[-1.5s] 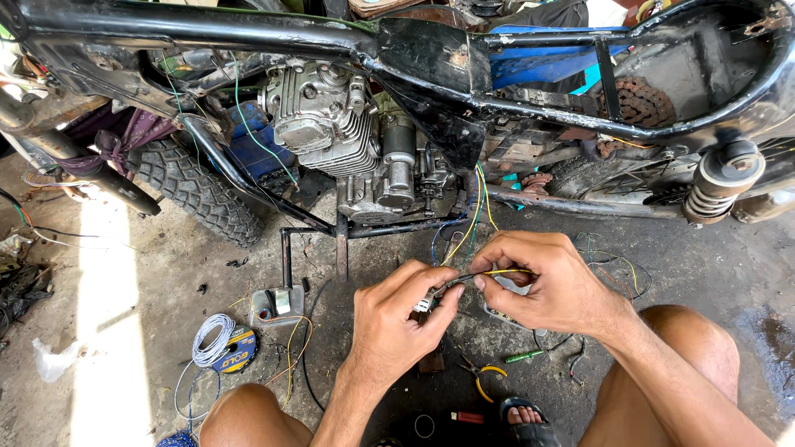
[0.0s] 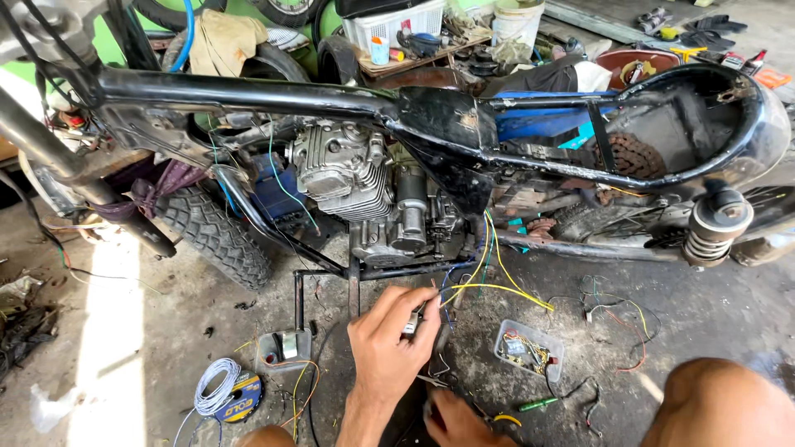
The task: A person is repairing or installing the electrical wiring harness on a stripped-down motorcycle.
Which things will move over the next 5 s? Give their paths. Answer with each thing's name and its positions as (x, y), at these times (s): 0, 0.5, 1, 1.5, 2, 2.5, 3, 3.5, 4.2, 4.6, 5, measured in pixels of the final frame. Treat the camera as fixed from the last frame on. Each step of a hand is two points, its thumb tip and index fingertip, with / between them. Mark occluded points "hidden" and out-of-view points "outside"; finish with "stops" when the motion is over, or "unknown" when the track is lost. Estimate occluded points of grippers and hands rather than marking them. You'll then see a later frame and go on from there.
white plastic connector with short wires: (411, 324) (416, 324) (442, 326) (447, 329) (450, 329) (449, 331) (448, 330) (446, 329) (441, 316) (447, 320) (455, 324)
red lighter: hidden (483, 319) (478, 321) (482, 322) (480, 323) (486, 324) (485, 324) (487, 324) (530, 290) (490, 337) (483, 336)
pair of yellow harness wires: (489, 271) (497, 273) (513, 268) (512, 270) (512, 270) (512, 272) (511, 271) (512, 272) (513, 265) (505, 272) (508, 272)
left hand: (434, 297)/(433, 296) (439, 298)/(439, 296) (467, 303)/(466, 303) (472, 308)/(470, 305) (475, 309)/(474, 307) (474, 309)/(474, 308) (471, 310)/(472, 309) (469, 307)/(469, 308) (458, 304)/(455, 299) (457, 302)/(453, 300) (466, 306)/(462, 304)

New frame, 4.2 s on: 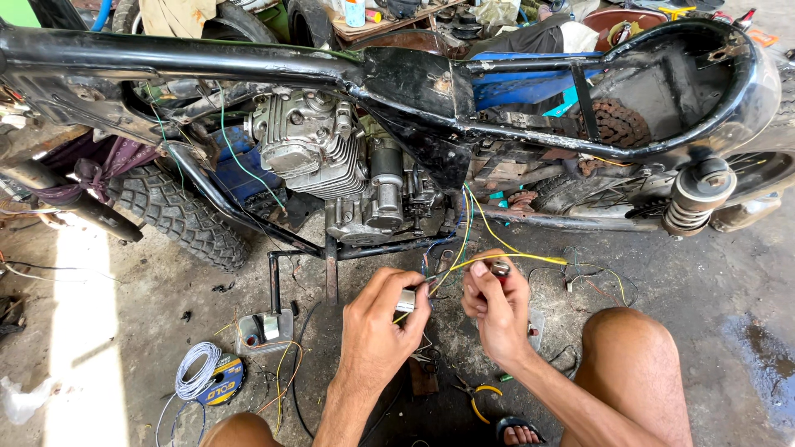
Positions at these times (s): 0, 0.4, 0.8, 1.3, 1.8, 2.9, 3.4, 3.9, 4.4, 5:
white plastic connector with short wires: (405, 300) (412, 305) (421, 309) (425, 315) (424, 315) (413, 313) (402, 311) stops
red lighter: (499, 269) (460, 319) (454, 316) (455, 313) (458, 312) (451, 313) (449, 312) (450, 315) stops
left hand: (423, 287)/(420, 282) (423, 285)/(418, 283) (432, 289)/(428, 288) (440, 294)/(433, 293) (437, 294)/(434, 294) (438, 300)/(438, 301) (436, 311)/(433, 323) stops
right hand: (478, 269)/(475, 279) (465, 294)/(446, 327) (466, 299)/(453, 318) (466, 296)/(454, 317) (470, 298)/(446, 308) (468, 304)/(444, 292) (457, 311)/(440, 322) (464, 308)/(440, 323) (471, 312)/(442, 327) (465, 317)/(440, 329)

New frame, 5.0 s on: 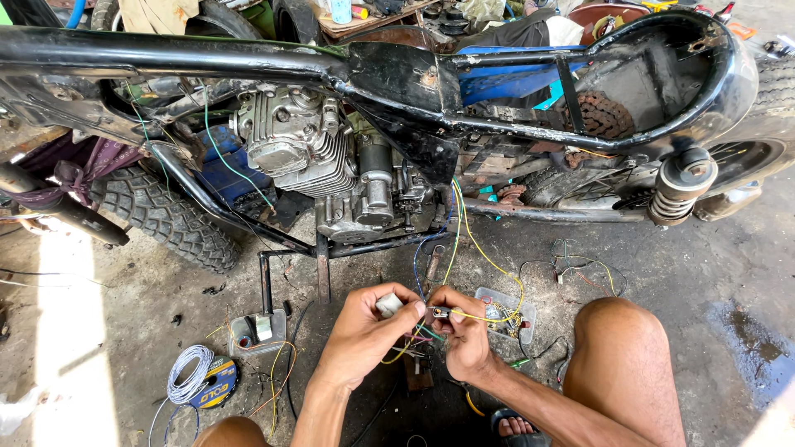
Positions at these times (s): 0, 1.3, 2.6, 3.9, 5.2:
white plastic connector with short wires: (389, 304) (386, 303) (431, 330) hidden hidden
red lighter: (441, 313) (446, 314) (500, 259) (450, 303) (446, 301)
pair of yellow harness wires: (473, 252) (474, 252) (484, 231) (473, 246) (473, 246)
left hand: (424, 307)/(425, 315) (421, 308)/(417, 315) (437, 303)/(438, 301) (431, 291)/(423, 289) (431, 292)/(429, 290)
right hand: (456, 309)/(431, 322) (464, 311)/(435, 323) (465, 255)/(461, 259) (460, 288)/(443, 314) (456, 291)/(452, 306)

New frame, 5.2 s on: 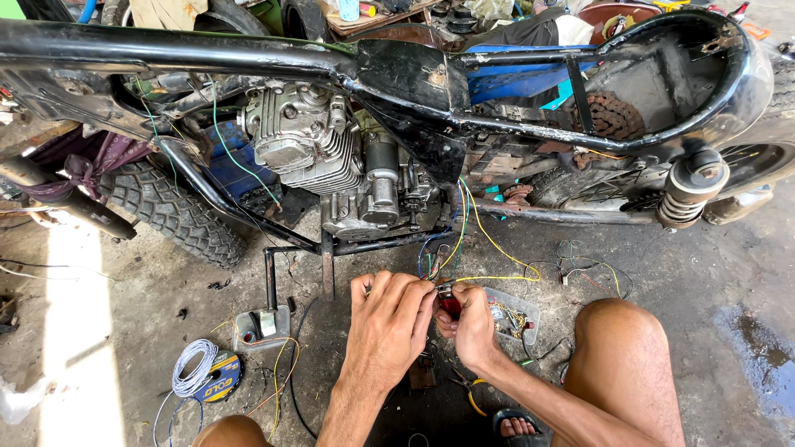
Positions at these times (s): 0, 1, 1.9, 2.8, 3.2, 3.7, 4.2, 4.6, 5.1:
white plastic connector with short wires: hidden (413, 321) (405, 337) (402, 340) (399, 339) (379, 320) (395, 324) (419, 329) (406, 316)
red lighter: (448, 302) (471, 315) (447, 306) (453, 311) (450, 313) (481, 350) (474, 328) (486, 319) (466, 321)
left hand: (434, 292)/(432, 290) (418, 295)/(422, 297) (435, 316)/(438, 317) (432, 320)/(428, 321) (429, 318)/(428, 318) (406, 300)/(406, 301) (425, 307)/(421, 309) (424, 308)/(439, 319) (416, 300)/(417, 293)
right hand: (459, 291)/(455, 307) (496, 322)/(454, 321) (458, 297)/(438, 315) (467, 309)/(442, 317) (467, 307)/(440, 318) (443, 342)/(456, 325) (445, 296)/(442, 290) (456, 288)/(453, 281) (470, 298)/(452, 323)

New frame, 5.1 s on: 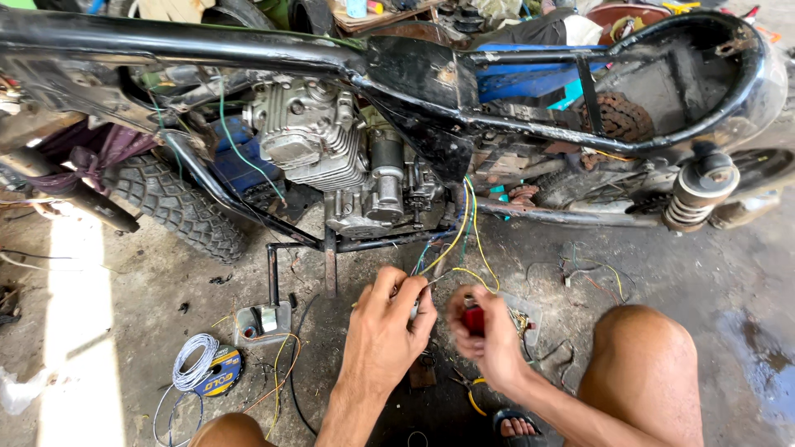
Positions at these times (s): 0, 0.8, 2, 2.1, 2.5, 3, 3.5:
white plastic connector with short wires: (414, 310) hidden (396, 303) (387, 301) (393, 314) (402, 285) (494, 293)
red lighter: (473, 317) (466, 305) (482, 327) (484, 329) (473, 303) (494, 289) (556, 308)
pair of yellow harness wires: (472, 245) (482, 239) (484, 244) (483, 244) (478, 242) (473, 237) (468, 219)
left hand: (424, 294)/(425, 288) (438, 292)/(438, 288) (419, 296)/(422, 307) (412, 295)/(418, 306) (410, 294)/(413, 310) (422, 305)/(419, 270) (508, 324)/(491, 252)
right hand: (478, 293)/(459, 318) (474, 286)/(461, 311) (467, 307)/(448, 319) (447, 311)/(454, 306) (436, 299)/(435, 286) (458, 278)/(452, 257) (504, 305)/(493, 282)

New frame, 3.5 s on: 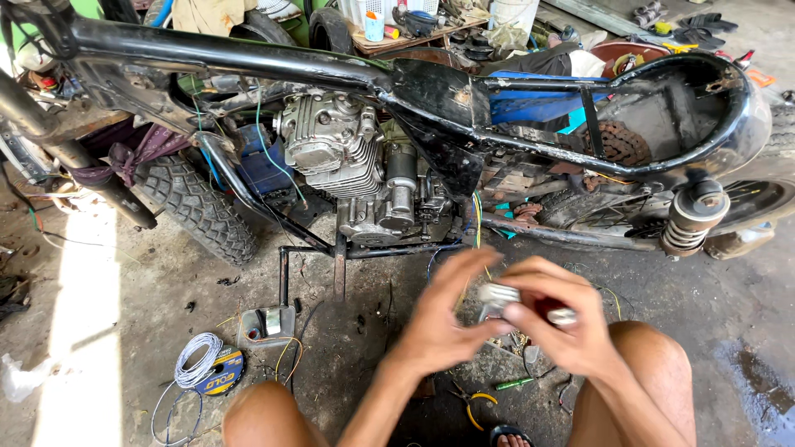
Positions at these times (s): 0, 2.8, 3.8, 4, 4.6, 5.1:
white plastic connector with short wires: (499, 298) hidden outside outside (597, 297) (532, 290)
red lighter: (556, 313) hidden outside outside (632, 342) (569, 336)
pair of yellow harness wires: (478, 228) (513, 326) (494, 323) (478, 314) (461, 287) (476, 248)
left hand: (511, 328)/(498, 261) (546, 436)/(566, 444) outside (553, 422)/(549, 423) (518, 327)/(522, 309) (500, 304)/(501, 294)
right hand: (509, 309)/(499, 287) outside outside outside/(647, 437) (594, 303)/(599, 295) (536, 307)/(526, 298)

